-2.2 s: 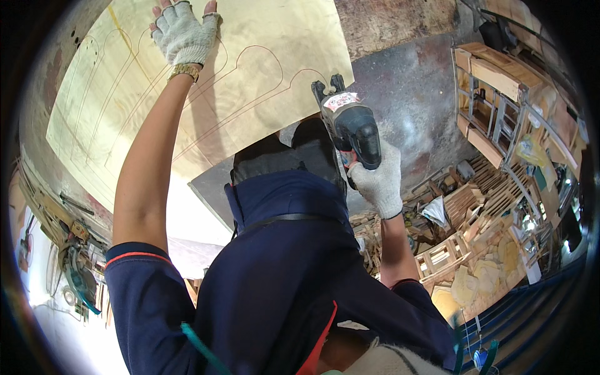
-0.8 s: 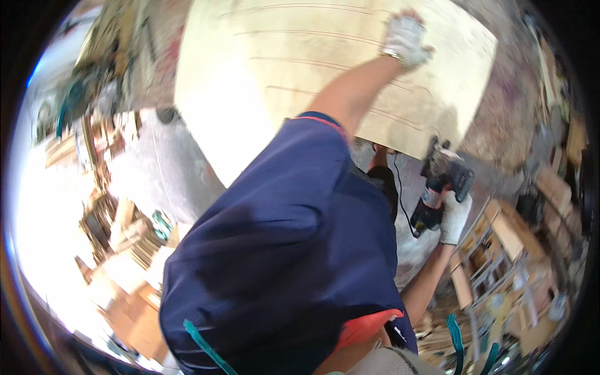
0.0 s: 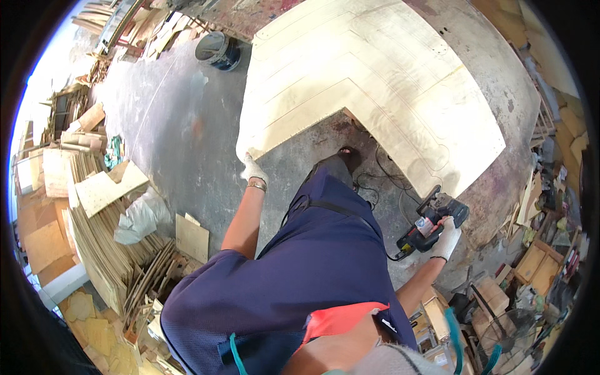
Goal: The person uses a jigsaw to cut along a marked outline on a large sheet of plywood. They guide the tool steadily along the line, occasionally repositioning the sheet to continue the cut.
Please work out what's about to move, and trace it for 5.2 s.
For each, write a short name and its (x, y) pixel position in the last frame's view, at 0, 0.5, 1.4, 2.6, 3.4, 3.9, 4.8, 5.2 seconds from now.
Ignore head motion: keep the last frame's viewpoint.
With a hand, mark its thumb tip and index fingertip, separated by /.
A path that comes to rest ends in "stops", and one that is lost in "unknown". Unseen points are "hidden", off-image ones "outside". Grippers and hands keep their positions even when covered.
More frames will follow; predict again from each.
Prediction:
black electric jigsaw: (434, 220) (414, 224) (347, 213) (351, 210) (356, 214) (365, 212) (372, 211) (376, 210)
large plywood sheet with marked outlines: (361, 61) (375, 69) (392, 141) stops
left hand: (246, 150)/(247, 159) (238, 127)/(245, 131) (404, 124)/(414, 95) unknown
right hand: (449, 214)/(445, 217) (427, 223)/(421, 225) (344, 215)/(345, 219) (337, 212)/(342, 215) (339, 222)/(346, 223) (349, 224)/(356, 223) (357, 229)/(364, 225) (364, 230)/(370, 224)

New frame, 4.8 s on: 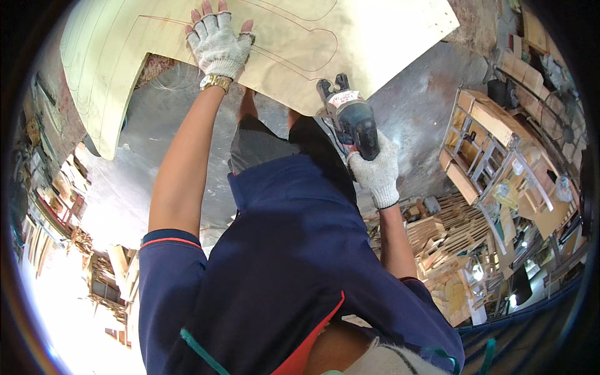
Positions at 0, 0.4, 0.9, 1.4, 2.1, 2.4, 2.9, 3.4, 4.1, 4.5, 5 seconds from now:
black electric jigsaw: (351, 117) (354, 112) (358, 108) (361, 102) (360, 94) (360, 91) (362, 87) (358, 87) (355, 87) stops
left hand: (246, 25)/(218, 1) (249, 22)/(220, 1) (249, 20)/outside (252, 19)/outside (254, 16)/outside (254, 16)/outside (255, 14)/outside (255, 15)/outside stops
right hand: (352, 152)/(355, 138) (360, 147)/(361, 131) (369, 140)/(370, 123) (378, 133)/(377, 115) (388, 127)/(383, 105) (390, 122)/(384, 99) (396, 119)/(382, 88) (395, 113)/(382, 92) (392, 109)/(376, 83) stops

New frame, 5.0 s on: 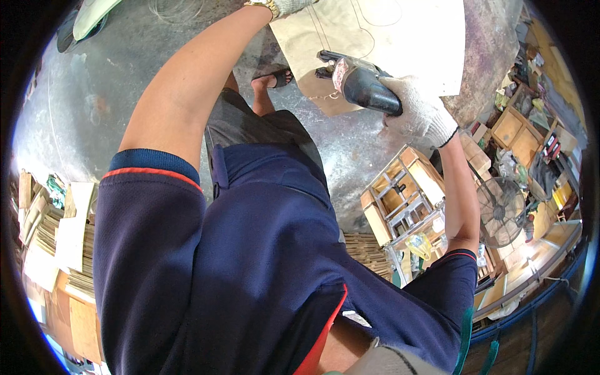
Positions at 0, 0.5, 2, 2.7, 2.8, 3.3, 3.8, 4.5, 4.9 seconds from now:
black electric jigsaw: (362, 85) (362, 86) (360, 86) (352, 91) (350, 92) (345, 93) (346, 91) stops
large plywood sheet with marked outlines: (347, 19) (347, 19) (347, 19) (347, 19) (347, 19) (347, 19) (347, 19) outside outside
right hand: (387, 118)/(380, 95) (387, 120)/(381, 97) (381, 123)/(378, 100) (361, 124)/(364, 109) (356, 124)/(359, 110) (348, 126)/(354, 114) (350, 124)/(356, 112) (346, 122)/(353, 108) (345, 121)/(352, 106)

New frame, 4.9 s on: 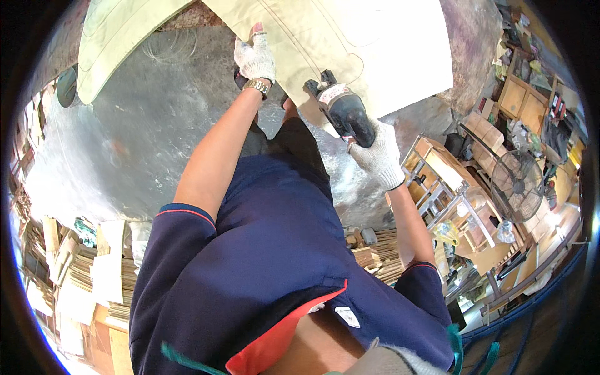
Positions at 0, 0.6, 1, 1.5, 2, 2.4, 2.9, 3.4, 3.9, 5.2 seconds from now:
black electric jigsaw: (343, 110) (342, 109) (339, 105) (337, 104) (336, 101) (334, 96) (331, 92) (331, 90) (358, 126) (360, 129)
large plywood sheet with marked outlines: (295, 19) (283, 10) outside outside outside outside outside outside (272, 4) (284, 48)
left hand: (260, 23)/(249, 32) (259, 25)/(251, 31) (258, 24)/(252, 31) (259, 26)/(250, 35) (259, 25)/(251, 35) (259, 24)/(252, 33) (261, 27)/(251, 33) (260, 18)/(249, 25) (284, 60)/(274, 71) (293, 83)/(282, 85)
right hand: (349, 141)/(353, 124) (350, 140)/(352, 124) (345, 139)/(349, 119) (345, 139)/(350, 117) (342, 136)/(346, 115) (341, 131)/(344, 110) (341, 124)/(342, 104) (335, 104)/(339, 99) (364, 146)/(365, 131) (371, 158)/(370, 139)

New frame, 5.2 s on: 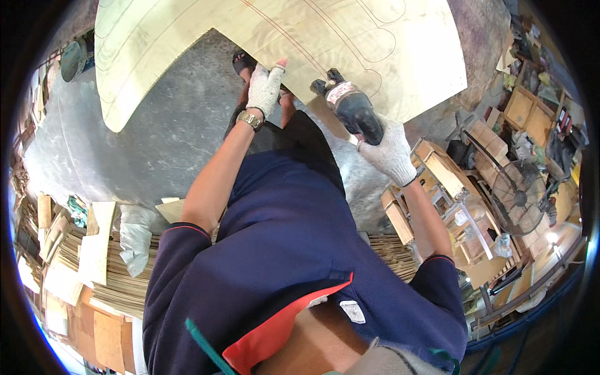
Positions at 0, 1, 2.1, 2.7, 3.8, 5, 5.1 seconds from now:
black electric jigsaw: (351, 108) (347, 100) (343, 95) (342, 94) (337, 91) (332, 88) (332, 89)
large plywood sheet with marked outlines: (272, 19) (270, 18) (266, 7) (262, 11) stops
left hand: (284, 60)/(274, 64) (286, 60)/(275, 64) (286, 63)/(279, 67) (267, 43)/(260, 49) (267, 48)/(261, 52) (271, 54)/(262, 67) (271, 53)/(262, 66)
right hand: (361, 141)/(362, 120) (359, 131)/(361, 113) (353, 128)/(355, 109) (353, 129)/(355, 112) (347, 126)/(353, 104) (342, 125)/(346, 105) (341, 125)/(345, 104)

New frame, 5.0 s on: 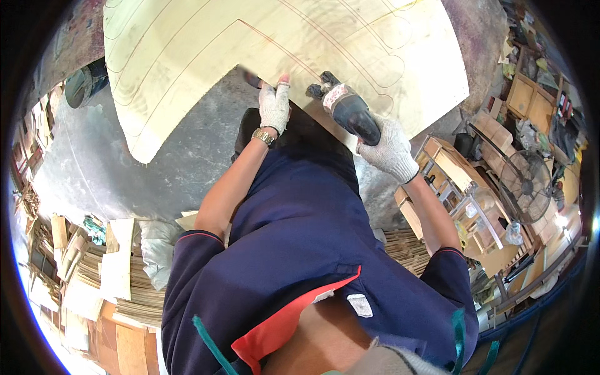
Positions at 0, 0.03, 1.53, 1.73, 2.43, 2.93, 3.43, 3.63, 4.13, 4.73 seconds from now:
black electric jigsaw: (349, 110) (349, 110) (344, 97) (344, 96) (355, 98) (353, 98) (353, 100) (352, 97) stops
large plywood sheet with marked outlines: (272, 30) (271, 30) (277, 25) (277, 24) (265, 10) (280, 27) (270, 23) (264, 8) (273, 21) (275, 32)
left hand: (287, 75)/(279, 86) (287, 75)/(279, 86) (273, 55)/(263, 70) (274, 54)/(263, 69) (287, 63)/(282, 68) (292, 69)/(282, 76) (294, 73)/(285, 72) (297, 72)/(287, 74) (293, 72)/(286, 74) (293, 73)/(283, 82)
right hand: (360, 143)/(361, 123) (360, 143)/(361, 122) (357, 128)/(357, 112) (356, 127)/(357, 112) (368, 122)/(369, 112) (369, 126)/(370, 113) (367, 127)/(368, 115) (368, 124)/(369, 112) (364, 125)/(364, 111) (363, 129)/(364, 114)

